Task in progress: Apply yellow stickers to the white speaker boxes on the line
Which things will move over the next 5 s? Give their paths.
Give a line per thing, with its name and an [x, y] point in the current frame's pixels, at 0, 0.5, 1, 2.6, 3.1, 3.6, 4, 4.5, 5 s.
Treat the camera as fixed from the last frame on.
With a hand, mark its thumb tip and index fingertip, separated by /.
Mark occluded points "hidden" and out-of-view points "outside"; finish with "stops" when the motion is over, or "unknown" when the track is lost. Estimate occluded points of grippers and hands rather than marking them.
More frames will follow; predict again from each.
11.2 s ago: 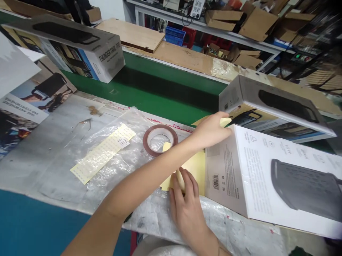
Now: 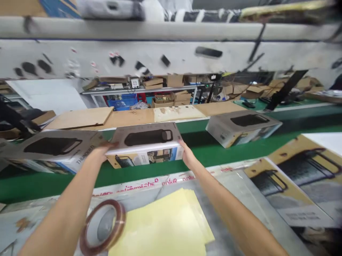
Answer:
small yellow sticker sheet: hidden [164, 181] [108, 165] hidden hidden hidden [83, 194] [85, 195] [87, 196]
white speaker box: [145, 145] [233, 183] [207, 192] stops

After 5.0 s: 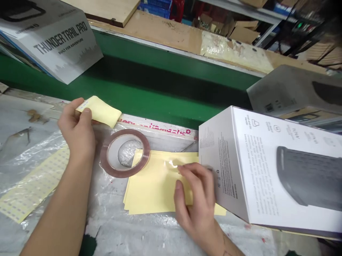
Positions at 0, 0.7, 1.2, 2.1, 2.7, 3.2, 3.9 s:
small yellow sticker sheet: [100, 111] [120, 110] [121, 112] [124, 112] [126, 112] [126, 116] [118, 115]
left hand: [92, 111]/[83, 99] [131, 130]/[114, 96] [132, 132]/[115, 97] [130, 126]/[116, 99] [131, 125]/[118, 99] [128, 131]/[117, 103] [119, 129]/[112, 103]
right hand: [179, 183]/[175, 168] [158, 168]/[155, 156] [158, 173]/[157, 162] [238, 155]/[245, 139] [266, 145]/[247, 130] [193, 204]/[183, 194] [143, 192]/[135, 178]

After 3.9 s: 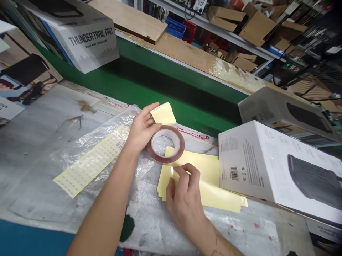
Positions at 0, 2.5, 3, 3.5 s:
white speaker box: [283, 171] [326, 171] stops
right hand: [176, 180]/[173, 167] [323, 210]/[324, 180] [336, 191]/[325, 173] [242, 233]/[236, 221]

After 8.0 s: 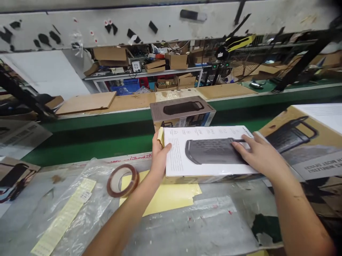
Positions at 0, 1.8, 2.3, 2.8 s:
small yellow sticker sheet: [161, 137] hidden hidden [130, 144]
white speaker box: [211, 154] [207, 159] stops
large yellow backing sheet: [166, 196] hidden [283, 251] hidden

